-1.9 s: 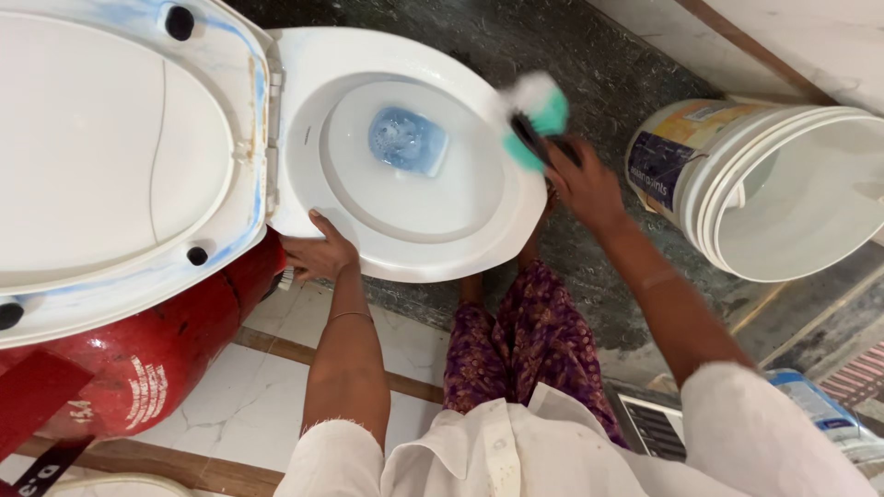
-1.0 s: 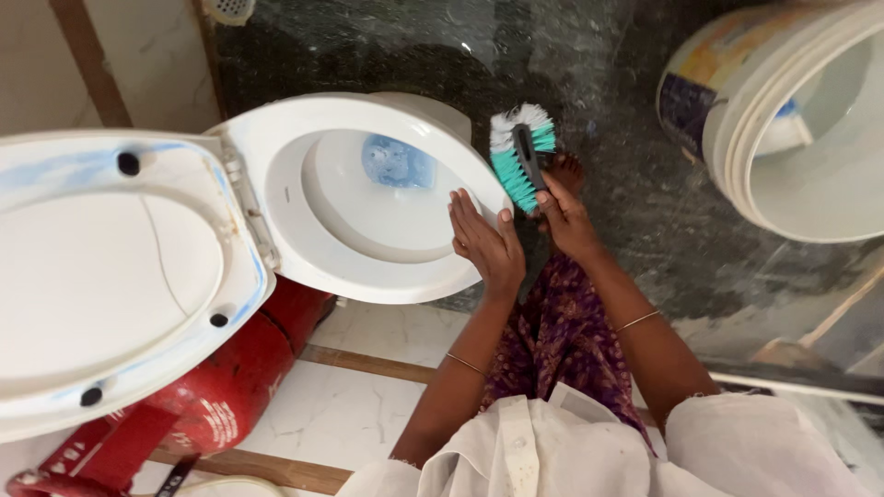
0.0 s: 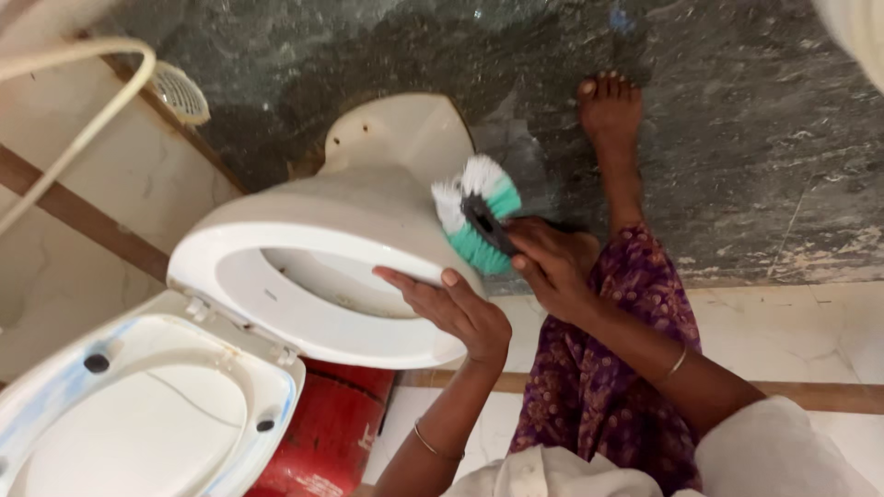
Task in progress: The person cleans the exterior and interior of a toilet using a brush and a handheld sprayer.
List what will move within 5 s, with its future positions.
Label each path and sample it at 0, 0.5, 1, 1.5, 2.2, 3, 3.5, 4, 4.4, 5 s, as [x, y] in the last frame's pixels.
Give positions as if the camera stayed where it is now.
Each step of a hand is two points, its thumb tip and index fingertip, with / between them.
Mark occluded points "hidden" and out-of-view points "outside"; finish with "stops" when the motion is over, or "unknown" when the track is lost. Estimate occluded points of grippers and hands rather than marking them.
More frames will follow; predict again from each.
teal and white toilet brush with black handle: [483, 221] [466, 108] [437, 186] [351, 140] [555, 56] [403, 107] [382, 134] [368, 103] [356, 170] [437, 130]
left hand: [446, 269]/[383, 267] [453, 275]/[388, 273] [460, 274]/[398, 273] [452, 272]/[395, 267] [452, 274]/[392, 270] [455, 270]/[390, 267] [475, 261]/[406, 259] [529, 285]/[465, 262] [431, 236]/[388, 233] [453, 203]/[397, 217]
right hand: [513, 256]/[496, 227] [481, 144]/[472, 117] [472, 203]/[452, 188] [382, 168]/[361, 156] [531, 103]/[564, 64] [415, 117]/[418, 105] [395, 131]/[412, 139] [381, 116]/[419, 112] [386, 203]/[421, 172] [401, 140]/[424, 119]

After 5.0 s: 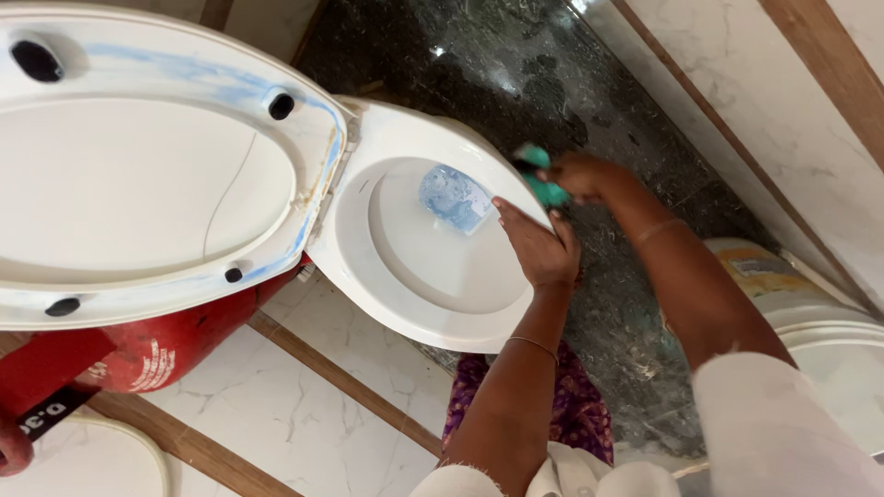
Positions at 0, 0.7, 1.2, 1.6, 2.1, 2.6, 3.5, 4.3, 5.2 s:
teal and white toilet brush with black handle: [540, 175] [472, 98] [452, 72] [478, 75] [524, 174] [572, 279] [504, 306] [507, 279] [469, 224]
left hand: [554, 214]/[498, 201] [576, 192]/[518, 179] [571, 161]/[510, 155] [565, 138]/[506, 136] [560, 104]/[501, 99] [515, 257]/[506, 240] [499, 298]/[470, 302] [502, 295]/[499, 271] [476, 230]/[456, 225]
right hand: [525, 164]/[523, 165] [476, 117]/[485, 121] [476, 86]/[477, 97] [465, 89]/[469, 97] [535, 137]/[534, 142] [578, 276]/[565, 277] [598, 322]/[604, 336] [614, 325]/[616, 320] [602, 292]/[623, 244]

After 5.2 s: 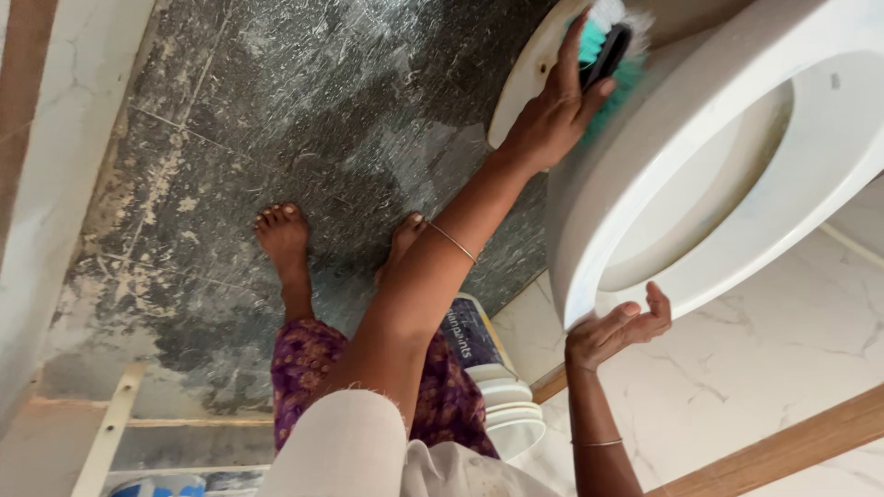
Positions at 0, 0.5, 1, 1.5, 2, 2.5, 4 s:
teal and white toilet brush with black handle: [605, 66] [539, 222] [547, 104] [553, 4] [572, 112] [579, 23] hidden
left hand: [605, 87]/[575, 22] [538, 232]/[499, 193] outside [554, 36]/outside [577, 115]/[556, 76] [580, 52]/outside outside
right hand: [636, 306]/[648, 286] [636, 305]/[657, 291] [624, 312]/[646, 304] [651, 305]/[678, 306] [658, 316]/[682, 312] [652, 313]/[677, 306] [619, 321]/[636, 303]

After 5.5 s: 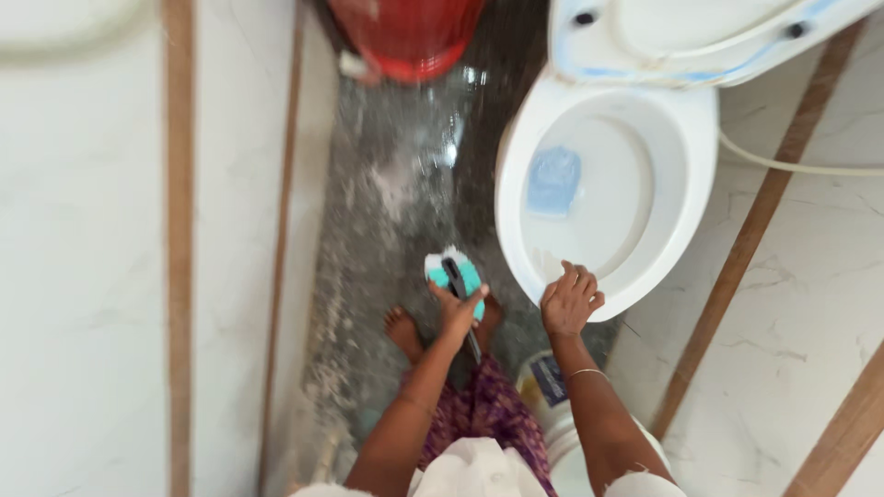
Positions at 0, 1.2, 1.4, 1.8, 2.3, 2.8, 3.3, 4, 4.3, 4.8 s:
teal and white toilet brush with black handle: [457, 284] [763, 65] [769, 9] outside outside outside outside outside outside outside
left hand: [485, 289]/[428, 283] [835, 82]/[797, 9] [881, 4]/[811, 17] outside outside outside outside outside outside outside
right hand: [558, 285]/[566, 263] [662, 145]/[727, 95] [663, 57]/[702, 59] outside/[764, 1] outside outside outside outside outside outside

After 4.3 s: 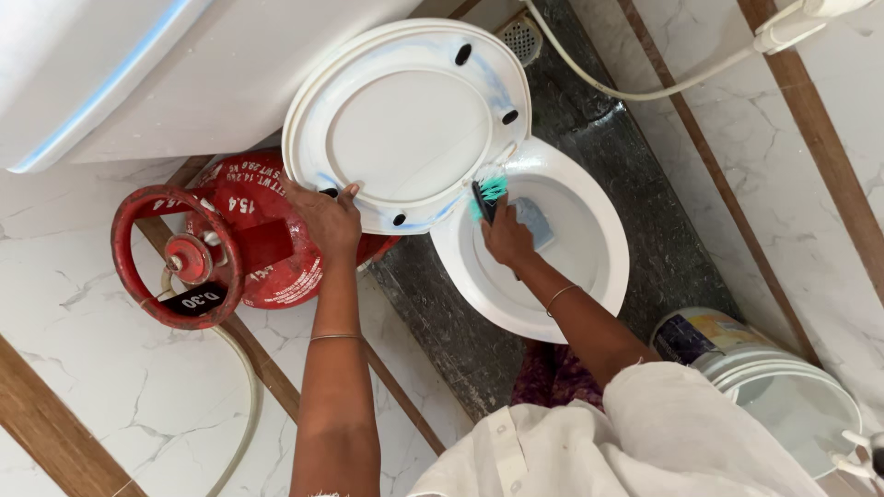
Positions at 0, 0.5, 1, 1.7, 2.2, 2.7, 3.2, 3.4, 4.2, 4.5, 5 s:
teal and white toilet brush with black handle: [486, 200] [433, 247] [433, 246] [467, 212] [530, 153] [439, 235] [479, 203] [424, 250] [511, 178] [429, 259] [517, 178]
left hand: [353, 189]/[280, 179] [349, 193]/[274, 179] [352, 193]/[277, 182] [353, 194]/[275, 187] [357, 195]/[275, 190] [358, 195]/[276, 194] [359, 200]/[277, 201] [361, 201]/[279, 201] [364, 201]/[278, 202] [366, 198]/[282, 197] [373, 197]/[285, 197]
right hand: [485, 218]/[512, 188] [435, 261]/[457, 228] [442, 262]/[456, 229] [467, 241]/[487, 209] [544, 189]/[544, 151] [454, 260]/[456, 224] [480, 229]/[499, 194] [435, 271]/[450, 233] [495, 179]/[520, 181] [422, 269]/[440, 253] [500, 185]/[527, 181]

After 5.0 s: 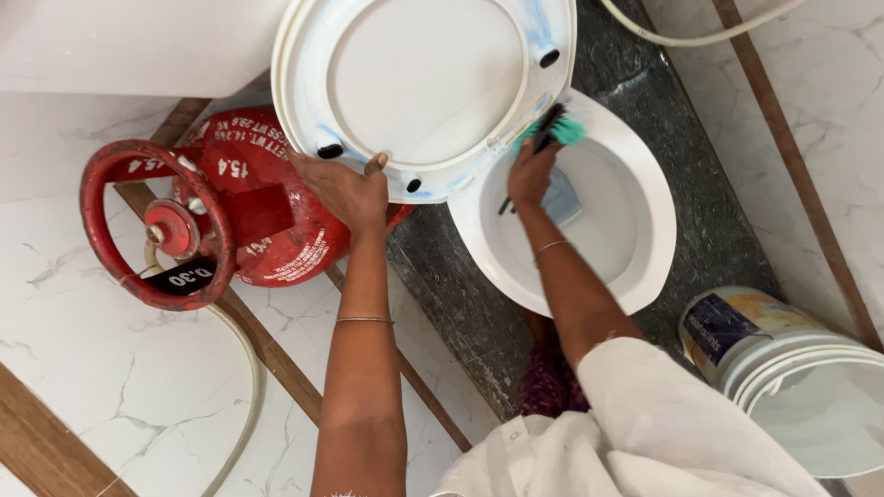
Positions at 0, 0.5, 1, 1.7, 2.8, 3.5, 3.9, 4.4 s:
teal and white toilet brush with black handle: [546, 135] [521, 153] [463, 246] outside [530, 9] [551, 77] outside [319, 155]
left hand: [388, 154]/[286, 154] [393, 152]/[289, 153] [385, 160]/[284, 159] [381, 157]/[290, 153] [399, 153]/[297, 160] [395, 158]/[293, 164] [391, 162]/[290, 171] [351, 155]/[306, 138]
right hand: [527, 142]/[557, 139] [498, 161]/[531, 157] [454, 254]/[478, 235] [482, 28]/[531, 4] [515, 27]/[532, 42] [543, 117]/[583, 68] [516, 43]/outside [352, 188]/[333, 125]

